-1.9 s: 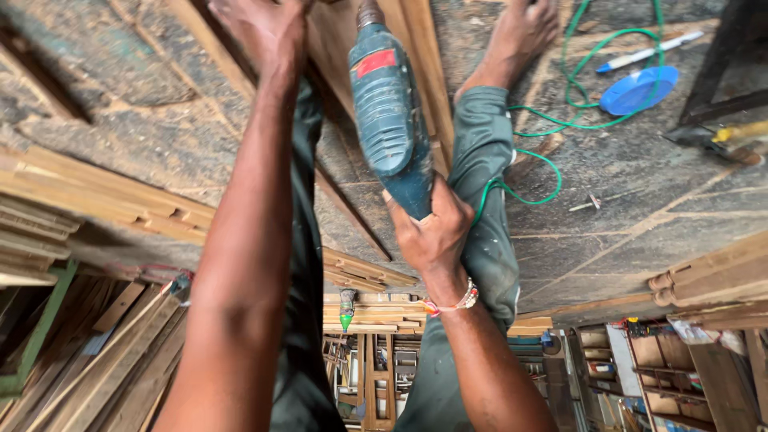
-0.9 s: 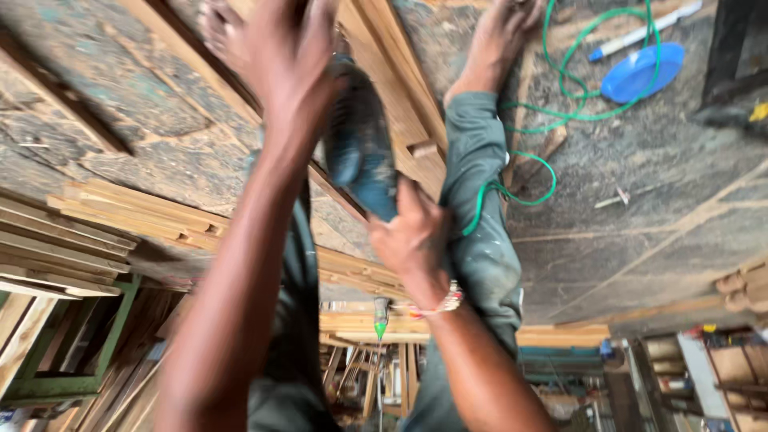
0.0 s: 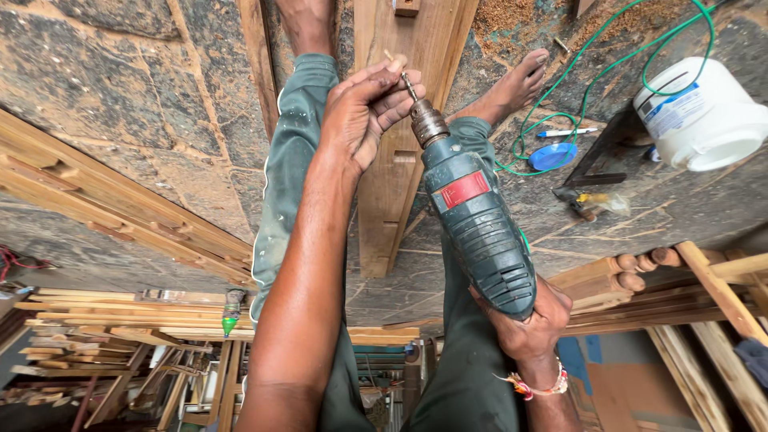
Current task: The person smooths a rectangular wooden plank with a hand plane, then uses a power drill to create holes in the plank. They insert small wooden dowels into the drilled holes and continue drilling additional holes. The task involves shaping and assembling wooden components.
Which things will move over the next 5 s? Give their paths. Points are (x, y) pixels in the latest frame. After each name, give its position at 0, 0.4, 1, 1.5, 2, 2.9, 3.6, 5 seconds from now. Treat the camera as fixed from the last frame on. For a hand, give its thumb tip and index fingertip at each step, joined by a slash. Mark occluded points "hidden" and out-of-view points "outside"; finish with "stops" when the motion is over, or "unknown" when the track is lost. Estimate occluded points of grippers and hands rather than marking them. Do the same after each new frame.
teal power drill with red label: (476, 222) (443, 198) (431, 155) (430, 136) (442, 118) (434, 111) (430, 100) (422, 98)
left hand: (388, 73)/(400, 61) (402, 69)/(421, 58) (397, 52)/(410, 26) (398, 41)/(406, 23) (491, 148)/(480, 147) (481, 134)/(474, 137) (471, 116)/(466, 119) (455, 101)/(449, 109)
right hand: (474, 289)/(486, 280) (450, 272)/(467, 250) (429, 229)/(448, 218) (429, 210)/(448, 204) (447, 201)/(458, 188) (447, 201)/(456, 185) (449, 184)/(457, 169) (441, 178)/(458, 169)

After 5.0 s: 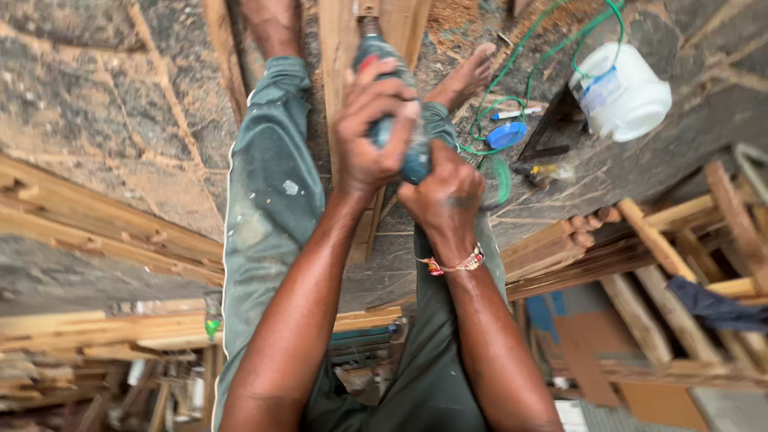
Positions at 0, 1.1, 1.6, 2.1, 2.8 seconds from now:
teal power drill with red label: (388, 102) (391, 108) (394, 151) (413, 92) (384, 99)
left hand: (416, 105)/(412, 111) (373, 66)/(381, 62) unknown
right hand: (410, 169)/(424, 160) (390, 171)/(426, 145) (406, 209)/(428, 198) (446, 121)/(447, 106) (404, 110)/(414, 64)

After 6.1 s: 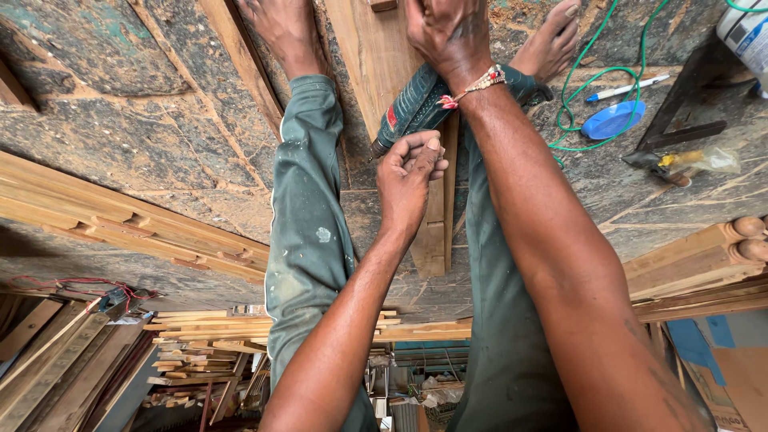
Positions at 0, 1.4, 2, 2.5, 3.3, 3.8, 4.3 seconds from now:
small wooden dowel stick: hidden (378, 7) hidden hidden hidden (410, 6) (426, 4)
left hand: (433, 143)/(436, 136) (434, 134)/(437, 127) (432, 131)/(435, 125) (430, 127)/(434, 122) (422, 125)/(426, 121) (420, 120)/(426, 119) (418, 116)/(423, 113)
right hand: outside/(420, 4) (412, 25)/(388, 6) outside/(445, 5) (409, 1)/(412, 12) (405, 0)/(412, 9) (413, 19)/(425, 0) (429, 10)/outside

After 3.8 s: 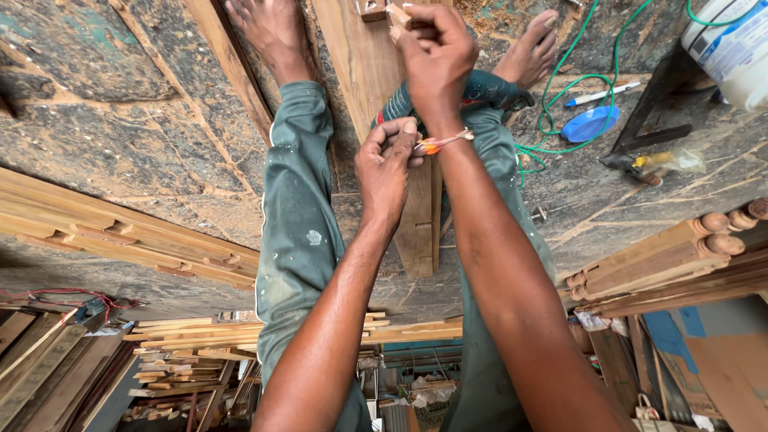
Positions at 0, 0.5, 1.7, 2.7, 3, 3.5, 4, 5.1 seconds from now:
small wooden dowel stick: (397, 16) (412, 14) (395, 24) (389, 19) (396, 18) (398, 16) outside outside
left hand: (408, 126)/(413, 125) (406, 123)/(410, 119) (401, 118)/(404, 113) (402, 117)/(406, 112) (403, 116)/(405, 111) (402, 115)/(406, 111) (399, 111)/(403, 109) (413, 84)/(417, 85)
right hand: (400, 29)/(411, 11) (415, 20)/(423, 6) (390, 41)/(399, 32) (394, 27)/(403, 28) (395, 34)/(403, 33) (403, 20)/(412, 19) outside outside

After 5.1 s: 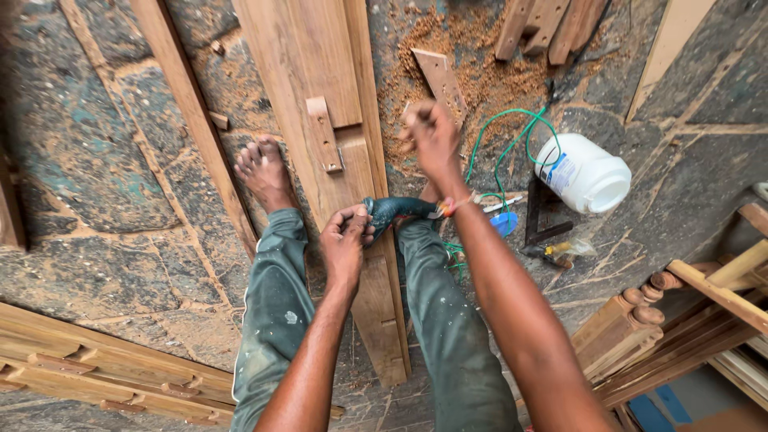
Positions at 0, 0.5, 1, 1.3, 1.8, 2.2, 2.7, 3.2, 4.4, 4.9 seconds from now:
small wooden dowel stick: (408, 113) (404, 102) (399, 86) (395, 74) (366, 105) (339, 117) (345, 142) (345, 152) (352, 187) (349, 165)
left hand: (361, 210)/(365, 210) (408, 208)/(409, 207) (409, 191)/(413, 193) (396, 197)/(400, 198) (387, 204)/(390, 205) (376, 206)/(378, 212) (376, 214)/(374, 230) (374, 219)/(367, 240) (374, 221)/(362, 242) (362, 213)/(359, 228)

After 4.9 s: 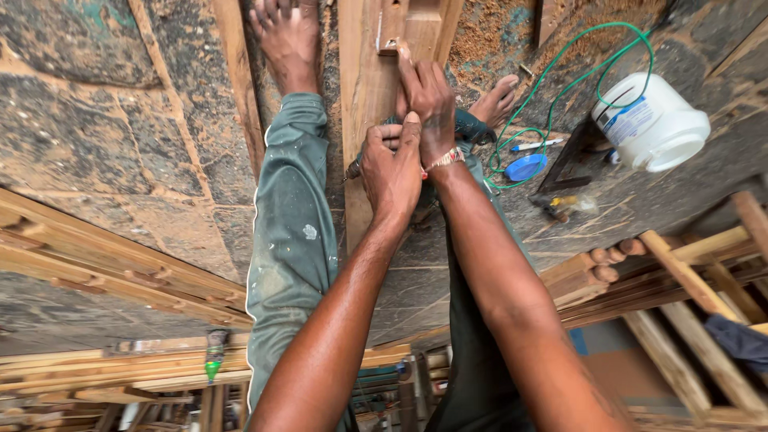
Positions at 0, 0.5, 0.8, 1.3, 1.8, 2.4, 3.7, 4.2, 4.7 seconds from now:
small wooden dowel stick: (402, 50) (400, 23) (398, 6) (403, 63) (420, 13) (409, 14) hidden hidden hidden
wooden cleat block with holes: hidden hidden hidden hidden hidden hidden hidden (361, 120) (401, 121)
left hand: (415, 118)/(399, 137) (367, 95)/(373, 116) (350, 94)/(360, 115) (346, 95)/(353, 116) (355, 98)/(359, 116) (364, 98)/(365, 118) (384, 114)/(372, 127) (405, 114)/(371, 97) (438, 134)/(418, 91)
right hand: (407, 80)/(403, 50) outside (391, 27)/(398, 4) (402, 68)/(404, 59) (427, 30)/(428, 11) (416, 42)/(414, 35) unknown

